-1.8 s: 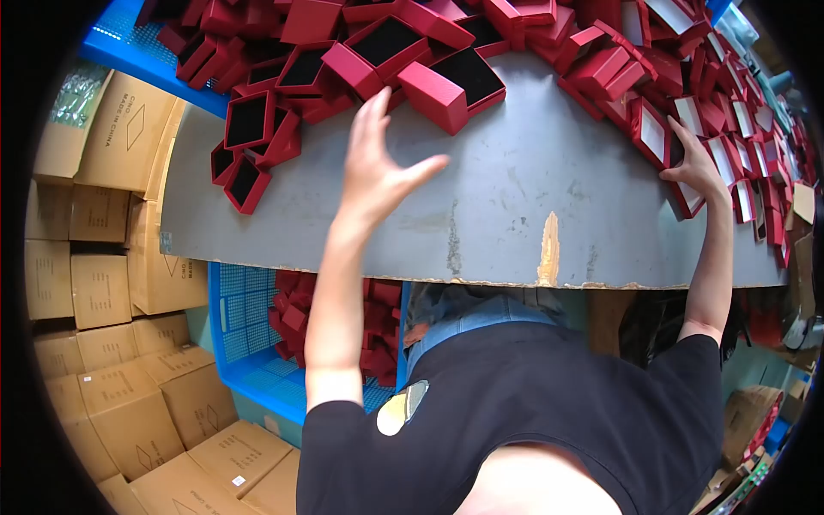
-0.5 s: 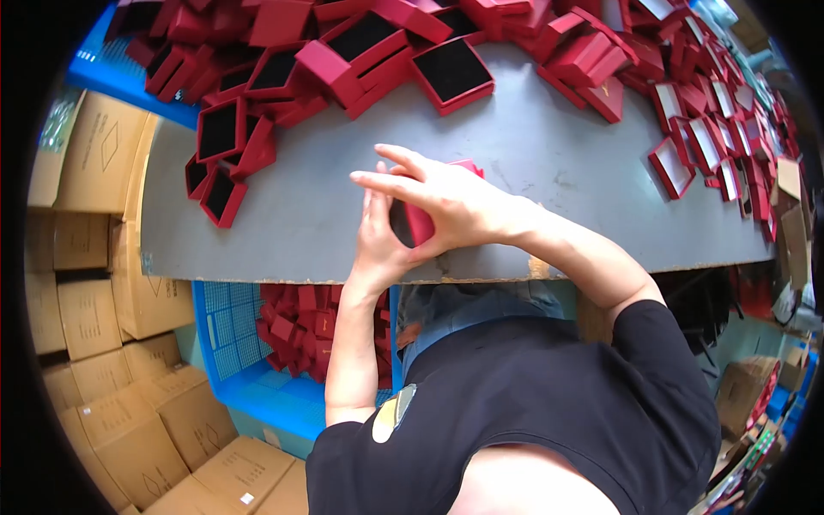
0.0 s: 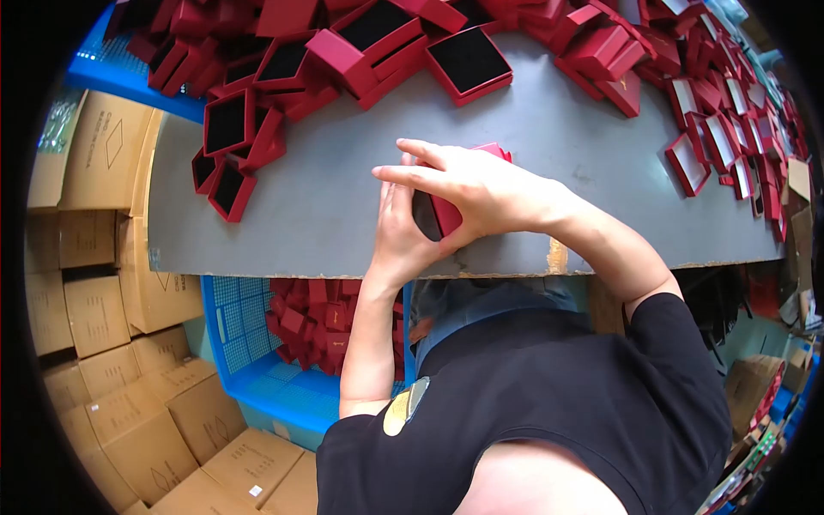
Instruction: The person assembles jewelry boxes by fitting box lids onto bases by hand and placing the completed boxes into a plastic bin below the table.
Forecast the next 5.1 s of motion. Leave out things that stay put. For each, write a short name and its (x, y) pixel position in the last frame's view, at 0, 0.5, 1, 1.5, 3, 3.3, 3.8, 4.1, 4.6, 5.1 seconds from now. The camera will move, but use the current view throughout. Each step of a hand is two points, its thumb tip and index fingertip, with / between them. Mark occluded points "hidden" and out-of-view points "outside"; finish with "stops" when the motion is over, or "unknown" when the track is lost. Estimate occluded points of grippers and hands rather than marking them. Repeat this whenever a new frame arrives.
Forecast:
red box base with black insert: (435, 212) (465, 211) (314, 331) hidden hidden hidden hidden hidden hidden hidden
red box lid: (466, 193) (463, 201) (312, 325) hidden hidden hidden hidden hidden hidden hidden
red box base with black insert: (232, 189) (232, 189) (232, 189) (231, 193) (468, 200) (415, 252) hidden hidden hidden hidden
red box lid: (686, 164) (686, 164) (686, 164) (582, 151) (485, 193) (436, 246) hidden hidden hidden hidden
red box base with black insert: (341, 62) (341, 62) (341, 62) (341, 62) (341, 62) (341, 62) (341, 62) (334, 88) (434, 200) (439, 207)
red box lid: (743, 178) (743, 178) (743, 178) (743, 178) (743, 178) (743, 178) (696, 201) (639, 188) (478, 199) (438, 204)
left hand: (457, 227)/(417, 155) (469, 248)/(424, 157) (263, 268)/(209, 244) (241, 207)/(222, 201) (470, 232)/(425, 141) (398, 292)/(380, 202) (357, 85)/(297, 30) (357, 113)/(313, 43) (416, 246)/(407, 153) (439, 242)/(407, 153)
right hand: (441, 236)/(377, 170) (456, 205)/(436, 108) (667, 188)/(673, 173) (587, 189)/(589, 178) (446, 245)/(396, 162) (659, 169)/(677, 145) (692, 222)/(720, 195) (642, 216)/(669, 151) (488, 229)/(456, 142) (434, 241)/(383, 170)

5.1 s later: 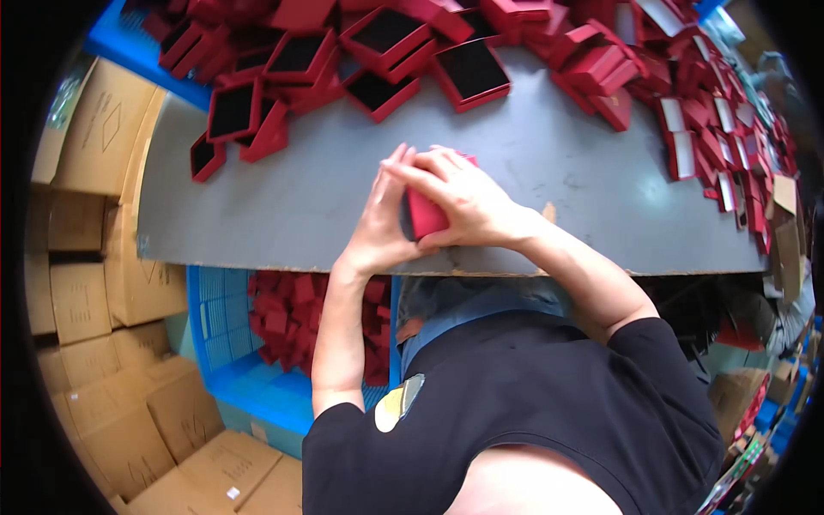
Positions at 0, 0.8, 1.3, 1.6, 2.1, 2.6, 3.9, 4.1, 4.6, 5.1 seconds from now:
red box base with black insert: (381, 90) (381, 90) (426, 190) (442, 212) (445, 222) hidden hidden hidden hidden hidden
red box lid: (614, 108) (615, 107) (546, 183) (452, 201) (445, 213) hidden hidden hidden hidden hidden
red box base with black insert: (385, 37) (385, 37) (385, 37) (385, 37) (385, 37) (333, 134) (289, 268) (284, 293) hidden hidden
red box lid: hidden (529, 115) (529, 115) (529, 115) (529, 115) (546, 104) (313, 262) (284, 288) hidden hidden
red box base with black insert: (470, 72) (470, 72) (470, 72) (470, 72) (470, 72) (470, 72) (470, 72) (470, 72) (471, 138) (462, 208)
red box lid: hidden hidden (593, 95) (593, 95) (593, 95) (593, 95) (586, 88) (584, 88) (581, 93) (475, 191)
left hand: (434, 240)/(410, 152) (380, 133)/(347, 96) (406, 237)/(395, 154) (441, 245)/(400, 150) (436, 259)/(423, 176) (338, 173)/(309, 123) (358, 251)/(321, 160) (475, 122)/(453, 61) (456, 174)/(441, 79) (456, 233)/(440, 154)
right hand: (430, 238)/(388, 164) (608, 123)/(627, 86) (556, 220)/(542, 146) (471, 241)/(442, 192) (476, 244)/(450, 189) (547, 132)/(549, 100) (578, 111)/(589, 91) (569, 109)/(586, 94) (566, 127)/(557, 81) (486, 238)/(454, 190)

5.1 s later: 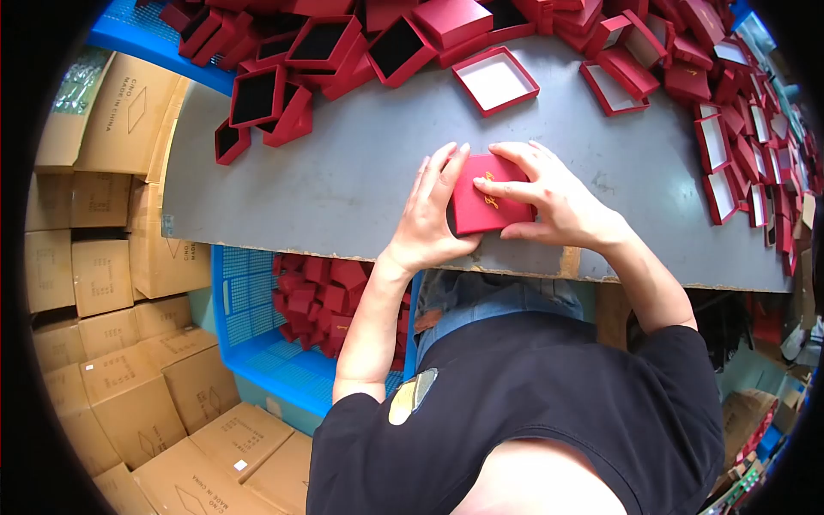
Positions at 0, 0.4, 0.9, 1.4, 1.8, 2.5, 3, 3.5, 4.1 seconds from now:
red box base with black insert: (487, 202) (366, 259) hidden hidden hidden hidden hidden hidden hidden
red box lid: (493, 193) (368, 252) hidden hidden hidden hidden hidden hidden hidden
red box base with black insert: (400, 50) (400, 50) (423, 71) (448, 159) (466, 169) (472, 158) hidden hidden hidden
red box lid: (496, 80) (496, 80) (508, 99) (470, 153) (473, 160) (472, 147) hidden hidden hidden
red box lid: (628, 72) (628, 72) (628, 72) (628, 72) (628, 72) (623, 61) (547, 145) (507, 199) (515, 197)
left hand: (479, 228)/(465, 146) (374, 277)/(352, 178) (413, 109)/(405, 102) (460, 197)/(428, 114) (460, 220)/(429, 119) (508, 183)/(527, 138) (461, 228)/(415, 131) (469, 193)/(482, 175) (500, 214)/(492, 170)
right hand: (509, 236)/(478, 185) (527, 145)/(513, 83) (552, 122)/(508, 64) (458, 185)/(411, 101) (445, 202)/(402, 121) (607, 61)/(633, 55) (528, 135)/(521, 124) (532, 220)/(515, 170) (516, 200)/(519, 185)

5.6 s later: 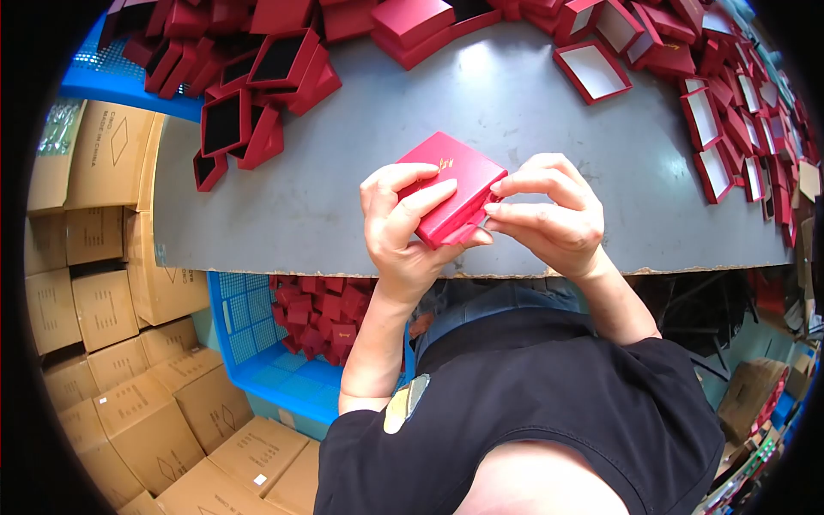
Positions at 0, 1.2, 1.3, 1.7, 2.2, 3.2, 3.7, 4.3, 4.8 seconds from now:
red box lid: (447, 187) (650, 248) (660, 264) (723, 238) (758, 220) hidden hidden hidden hidden
red box base with black insert: (209, 169) (209, 169) (209, 169) (209, 169) (209, 169) (209, 169) (209, 169) (235, 202) (444, 186)
red box lid: (592, 71) (592, 71) (592, 71) (592, 71) (592, 71) (592, 71) (592, 71) (592, 71) (563, 144)
left hand: (494, 237)/(449, 184) (617, 248)/(613, 218) (637, 267)/(628, 238) (742, 287)/(753, 248) unknown
right hand: (490, 228)/(489, 206) (681, 300)/(717, 238) (651, 300)/(689, 238) (740, 229)/(740, 218) (768, 212)/(766, 206) (489, 93)/(481, 87) (616, 67)/(628, 57) (610, 159)/(623, 86) (591, 187)/(566, 94)

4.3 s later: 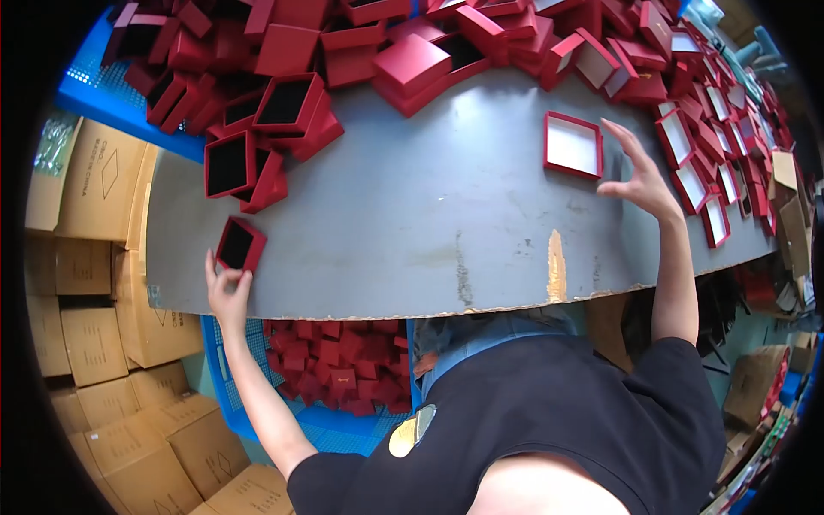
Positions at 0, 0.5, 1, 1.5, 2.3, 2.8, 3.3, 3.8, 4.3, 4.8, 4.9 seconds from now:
red box base with black insert: (239, 246) (456, 229) (469, 231) (424, 274) hidden hidden hidden hidden hidden hidden hidden
red box lid: (573, 145) (559, 186) (485, 223) (414, 263) hidden hidden hidden hidden hidden hidden hidden
red box base with black insert: (229, 165) (229, 165) (229, 165) (229, 165) (227, 170) (442, 231) (410, 260) hidden hidden hidden hidden
red box lid: (561, 61) (561, 61) (561, 61) (561, 61) (571, 157) (459, 218) (404, 252) hidden hidden hidden hidden
red box base with black insert: (264, 182) (264, 182) (264, 182) (264, 182) (264, 182) (264, 182) (264, 182) (251, 173) (417, 235) (458, 232) (461, 233)
red box lid: (595, 61) (595, 61) (595, 61) (595, 61) (595, 61) (595, 61) (595, 61) (563, 99) (524, 175) (464, 220) (464, 221)
left hand: (246, 274)/(239, 279) (445, 266)/(420, 199) (473, 258)/(428, 179) (406, 307)/(383, 224) (239, 179)/(187, 176) (464, 261)/(402, 180) (402, 290)/(375, 213) (269, 185)/(218, 181) (418, 271)/(374, 195) (466, 257)/(427, 175) (472, 259)/(435, 172)
right hand: (597, 190)/(604, 122) (584, 219)/(561, 139) (467, 261)/(425, 197) (552, 120)/(546, 77) (583, 185)/(572, 140) (471, 251)/(438, 203) (513, 171)/(504, 123) (579, 118)/(568, 89) (542, 207)/(507, 159) (475, 255)/(437, 210) (473, 254)/(435, 210)

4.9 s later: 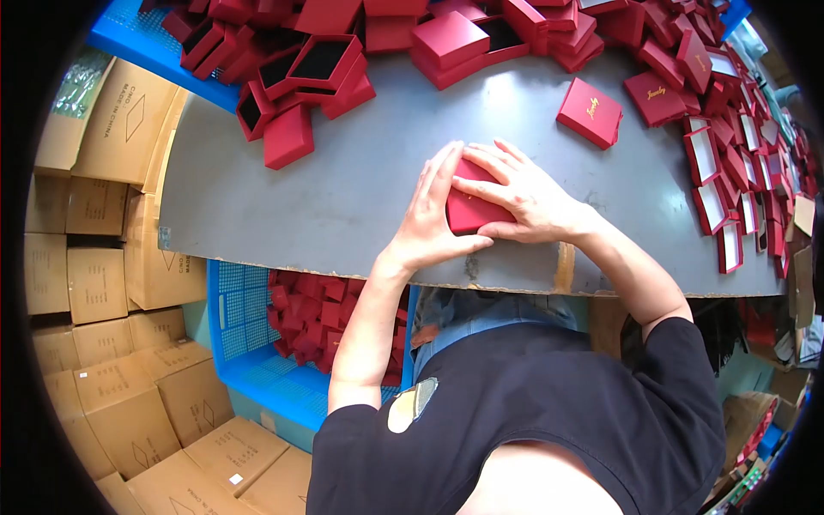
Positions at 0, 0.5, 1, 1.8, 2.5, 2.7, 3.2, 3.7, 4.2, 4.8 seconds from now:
red box base with black insert: (476, 206) (291, 321) hidden hidden hidden hidden hidden hidden hidden hidden
red box lid: (482, 197) (291, 315) hidden hidden hidden hidden hidden hidden hidden hidden
red box base with black insert: (288, 136) (288, 136) (306, 149) (446, 192) (350, 260) (289, 314) hidden hidden hidden hidden
red box lid: (590, 112) (590, 112) (562, 136) (466, 180) (351, 252) (288, 307) hidden hidden hidden hidden
red box base with black insert: (254, 109) (254, 109) (254, 109) (254, 109) (254, 109) (254, 109) (255, 117) (248, 115) (431, 166) (490, 168)
red box lid: (654, 98) (654, 98) (654, 98) (654, 98) (654, 98) (654, 98) (648, 93) (632, 90) (461, 143) (473, 170)
left hand: (484, 235)/(459, 142) (288, 223)/(249, 164) (303, 180)/(303, 123) (452, 221)/(412, 137) (342, 301)/(321, 212) (284, 188)/(231, 163) (275, 145)/(240, 139) (268, 148)/(242, 121) (431, 211)/(396, 133) (467, 220)/(459, 124)
right hand: (485, 230)/(454, 180) (597, 135)/(602, 80) (564, 169)/(565, 113) (477, 216)/(449, 157) (636, 129)/(611, 101) (668, 116)/(643, 79) (661, 105)/(635, 76) (650, 115)/(619, 71) (473, 192)/(451, 129) (474, 211)/(451, 157)

